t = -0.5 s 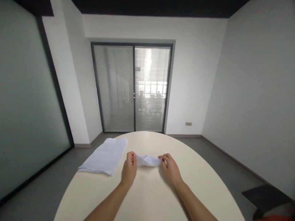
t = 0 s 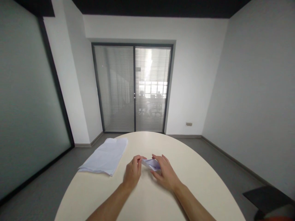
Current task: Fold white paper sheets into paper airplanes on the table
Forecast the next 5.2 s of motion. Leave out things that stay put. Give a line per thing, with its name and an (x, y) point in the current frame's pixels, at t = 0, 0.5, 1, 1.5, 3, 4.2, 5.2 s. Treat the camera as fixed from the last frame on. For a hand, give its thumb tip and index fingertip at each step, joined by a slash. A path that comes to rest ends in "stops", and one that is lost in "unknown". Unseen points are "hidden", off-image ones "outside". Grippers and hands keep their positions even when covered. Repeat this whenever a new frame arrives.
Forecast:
folded white paper airplane: (152, 164) (150, 162) (151, 163) (151, 161) (146, 163) (159, 162) (182, 152)
left hand: (140, 160)/(142, 159) (147, 165)/(142, 153) (148, 164)/(147, 163) (147, 161)/(146, 165) (151, 176)/(151, 165) (150, 174)/(147, 164) unknown
right hand: (153, 172)/(152, 157) (155, 165)/(152, 163) (155, 162)/(153, 163) (155, 163)/(152, 160) (152, 175)/(148, 165) (169, 167)/(168, 164) (189, 156)/(189, 154)

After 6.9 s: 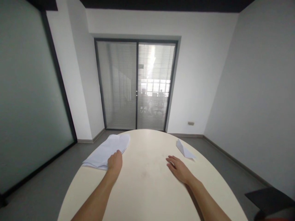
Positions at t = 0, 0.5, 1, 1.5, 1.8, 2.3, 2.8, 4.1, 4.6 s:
white paper sheet: hidden (115, 145) (155, 161) (160, 170) (161, 170) (160, 170) (160, 170) (159, 170) (161, 172)
right hand: (168, 163)/(166, 159) (169, 163)/(167, 159) (176, 150)/(174, 147) (155, 169)/(154, 160) (156, 167)/(158, 158) (163, 162)/(167, 155) (163, 163)/(167, 155) (164, 162)/(166, 155) (155, 165)/(155, 157)

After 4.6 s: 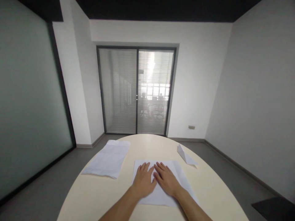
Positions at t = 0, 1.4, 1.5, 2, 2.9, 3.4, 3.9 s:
right hand: (155, 174)/(155, 165) (156, 174)/(155, 164) (156, 174)/(155, 164) (156, 174)/(155, 164) (157, 173)/(159, 163) (157, 173)/(159, 163) (161, 170)/(165, 162)

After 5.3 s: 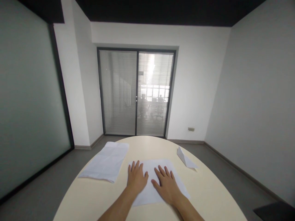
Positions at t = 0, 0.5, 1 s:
right hand: (154, 180)/(156, 168) (160, 173)/(165, 165) (156, 177)/(157, 168)

